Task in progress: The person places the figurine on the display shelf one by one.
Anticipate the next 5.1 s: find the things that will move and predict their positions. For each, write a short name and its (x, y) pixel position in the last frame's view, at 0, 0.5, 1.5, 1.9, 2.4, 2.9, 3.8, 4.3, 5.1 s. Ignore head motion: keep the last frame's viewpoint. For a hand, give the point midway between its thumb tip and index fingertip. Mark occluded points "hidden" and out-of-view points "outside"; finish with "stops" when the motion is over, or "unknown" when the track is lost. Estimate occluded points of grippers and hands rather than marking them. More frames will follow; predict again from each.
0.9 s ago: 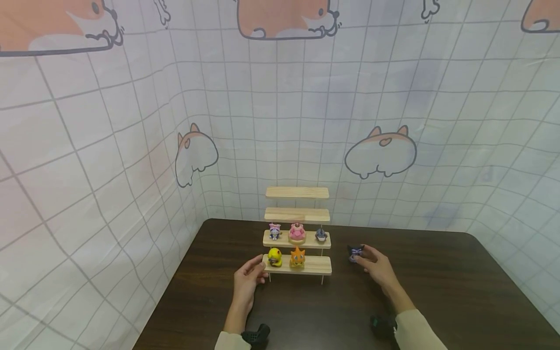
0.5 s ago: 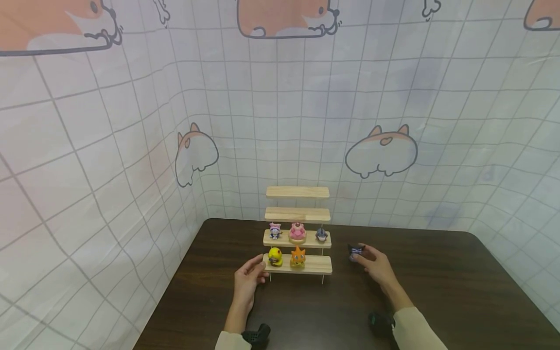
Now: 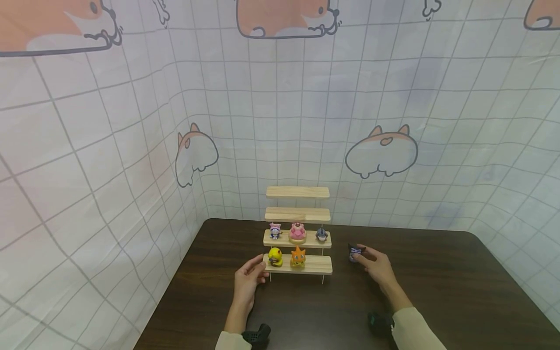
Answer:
black and purple figurine: (356, 254) (357, 254) (357, 252) (355, 254) (350, 255) (338, 257) (328, 257) stops
right hand: (352, 247) (353, 247) (352, 245) (351, 247) (345, 249) (334, 251) (323, 252) stops

